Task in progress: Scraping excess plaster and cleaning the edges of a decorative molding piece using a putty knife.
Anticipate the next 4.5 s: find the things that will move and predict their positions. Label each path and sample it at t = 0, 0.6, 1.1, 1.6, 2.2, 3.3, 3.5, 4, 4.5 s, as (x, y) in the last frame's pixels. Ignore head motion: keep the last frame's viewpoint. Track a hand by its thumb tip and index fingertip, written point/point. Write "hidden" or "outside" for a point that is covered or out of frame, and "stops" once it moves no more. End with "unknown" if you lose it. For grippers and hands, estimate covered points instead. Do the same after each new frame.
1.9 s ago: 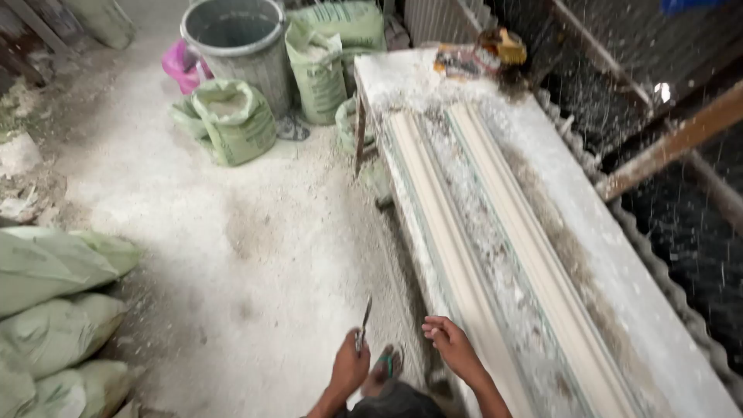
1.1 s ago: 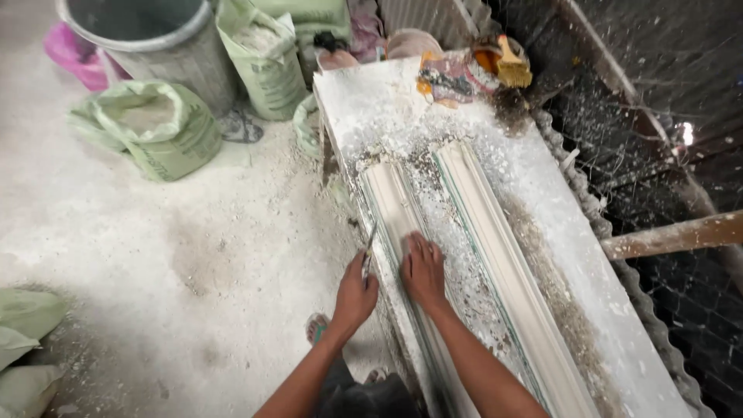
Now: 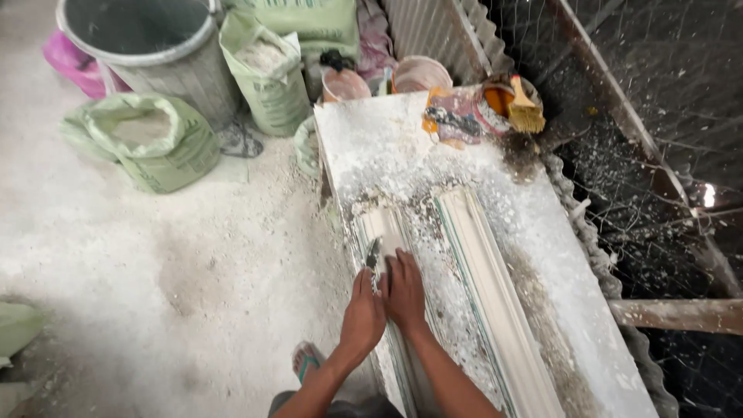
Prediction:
putty knife with dark handle: (371, 262) (371, 265) (367, 251) (362, 246) (361, 238) (306, 331) (321, 327) (328, 209) (357, 180)
left hand: (378, 295)/(367, 272) (377, 290)/(370, 271) (374, 279)/(364, 259) (365, 275)/(361, 252) (362, 268)/(359, 245) (305, 363)/(299, 341) (319, 358)/(314, 337) (319, 215)/(331, 207) (334, 165)/(343, 176)
right hand: (383, 277)/(389, 258) (379, 278)/(387, 253) (376, 277)/(387, 252) (377, 277)/(386, 254) (376, 276)/(385, 253) (374, 270)/(385, 248) (375, 269)/(387, 248) (378, 255)/(397, 235) (383, 302)/(412, 301)

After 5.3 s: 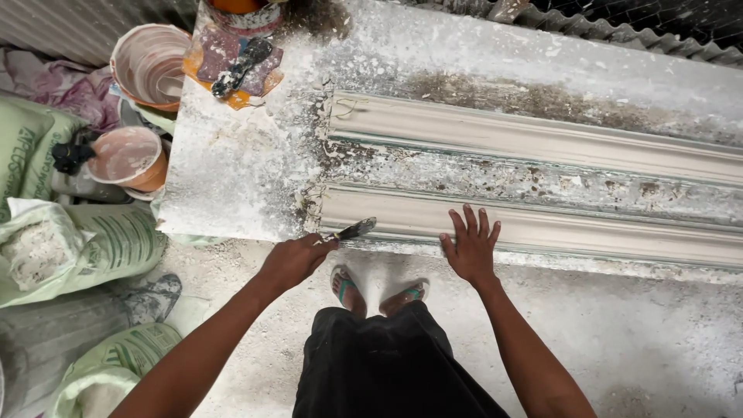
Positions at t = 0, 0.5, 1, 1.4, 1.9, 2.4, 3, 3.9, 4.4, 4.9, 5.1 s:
putty knife with dark handle: (345, 235) (335, 232) (356, 235) (356, 235) (364, 235) (357, 234) (392, 238) (399, 238) (423, 237) (393, 239) (396, 239)
left hand: (321, 255)/(333, 246) (310, 255)/(322, 247) (334, 253)/(346, 246) (333, 256)/(343, 249) (340, 256)/(353, 248) (332, 255)/(344, 247) (369, 260)/(383, 250) (377, 258)/(387, 249) (401, 256)/(407, 250) (374, 257)/(380, 250) (376, 258)/(383, 251)
right hand: (442, 236)/(451, 211) (443, 236)/(452, 212) (440, 236)/(450, 211) (441, 236)/(450, 211) (439, 236)/(448, 210) (439, 235)/(447, 210) (437, 235)/(446, 210) (437, 234)/(445, 209) (449, 236)/(457, 208) (450, 237)/(465, 205) (451, 237)/(468, 206)

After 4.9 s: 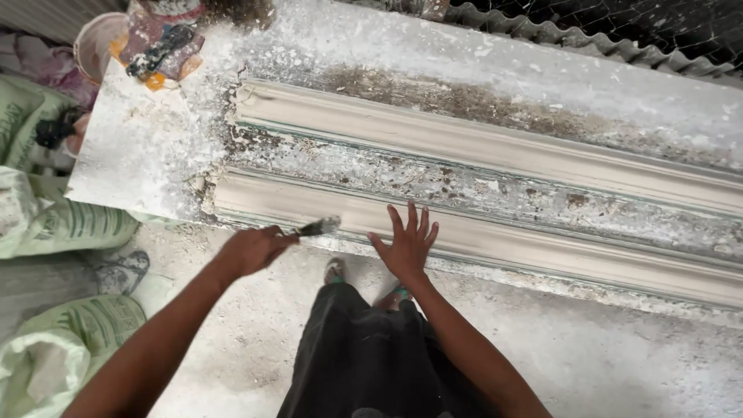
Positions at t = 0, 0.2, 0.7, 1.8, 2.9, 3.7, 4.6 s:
putty knife with dark handle: (309, 230) (309, 230) (344, 232) (384, 244) (378, 244) (387, 246) (390, 243)
left hand: (283, 245)/(295, 239) (283, 246)/(295, 240) (318, 247)/(334, 242) (358, 258)/(375, 255) (355, 261)/(367, 257) (362, 264)/(373, 258) (368, 260)/(377, 254)
right hand: (369, 236)/(389, 206) (370, 236)/(391, 206) (371, 233)/(389, 204) (412, 245)/(449, 228) (423, 245)/(455, 229) (423, 250)/(443, 231) (426, 246)/(445, 226)

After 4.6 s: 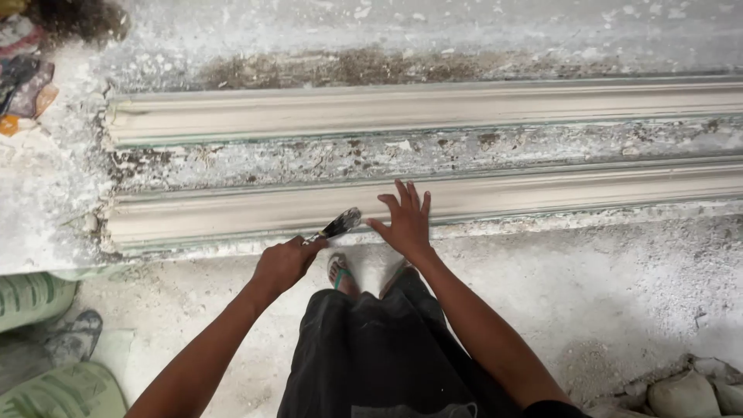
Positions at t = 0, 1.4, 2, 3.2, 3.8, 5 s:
putty knife with dark handle: (331, 230) (344, 225) (351, 223) (370, 222) (386, 223) (424, 218)
left hand: (313, 253)/(322, 245) (326, 248)/(337, 240) (332, 245)/(343, 238) (349, 241)/(363, 237) (366, 244)/(381, 238) (405, 238)/(415, 232)
right hand: (368, 222)/(381, 198) (373, 221)/(385, 194) (377, 219)/(384, 192) (399, 217)/(410, 191) (429, 217)/(440, 194) (457, 214)/(471, 190)

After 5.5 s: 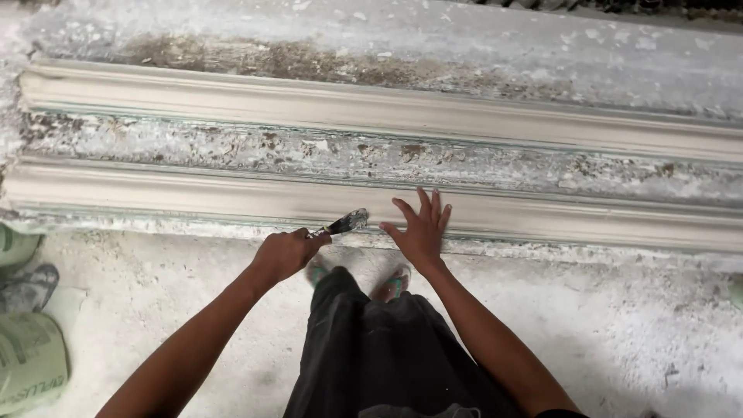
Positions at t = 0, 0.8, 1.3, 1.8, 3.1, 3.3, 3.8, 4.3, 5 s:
putty knife with dark handle: (337, 228) (341, 232) (362, 230) (356, 228) (393, 223) (394, 224) (374, 229) (402, 228) (406, 224)
left hand: (313, 245)/(328, 236) (317, 252)/(332, 244) (336, 247)/(353, 241) (329, 247)/(350, 241) (370, 238)/(385, 232) (368, 243)/(383, 234) (355, 250)/(363, 243) (379, 248)/(396, 240) (380, 242)/(401, 235)
right hand: (380, 225)/(393, 200) (382, 228)/(409, 191) (384, 231)/(413, 191) (399, 226)/(434, 194) (428, 224)/(451, 196) (432, 222)/(453, 195) (437, 225)/(455, 198) (439, 226)/(461, 197) (453, 219)/(474, 198)

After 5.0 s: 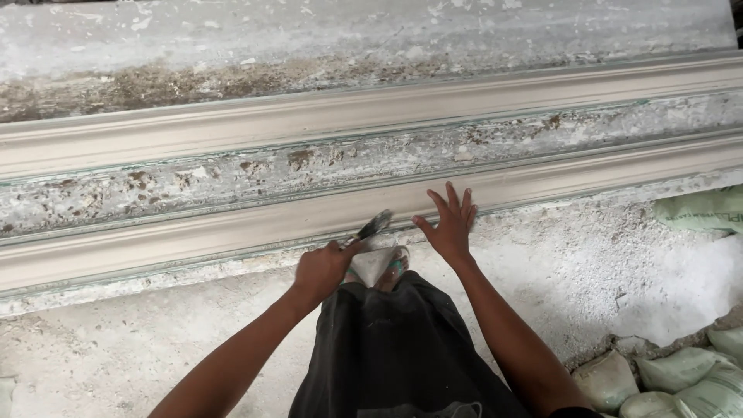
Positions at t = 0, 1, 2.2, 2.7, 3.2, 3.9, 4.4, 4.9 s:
putty knife with dark handle: (366, 232) (410, 217) (445, 215) (447, 217) (469, 211) (491, 204) (513, 204) (511, 210)
left hand: (344, 256)/(363, 244) (388, 239)/(405, 229) (431, 238)/(439, 231) (431, 241)/(441, 230) (449, 233)/(463, 222) (473, 227)/(484, 218) (503, 225)/(504, 221) (502, 230)/(503, 225)
right hand: (411, 217)/(427, 193) (443, 207)/(451, 181) (469, 207)/(469, 183) (477, 205)/(482, 180) (489, 203)/(528, 166) (509, 198)/(549, 155) (529, 201)/(556, 151) (536, 200)/(561, 155)

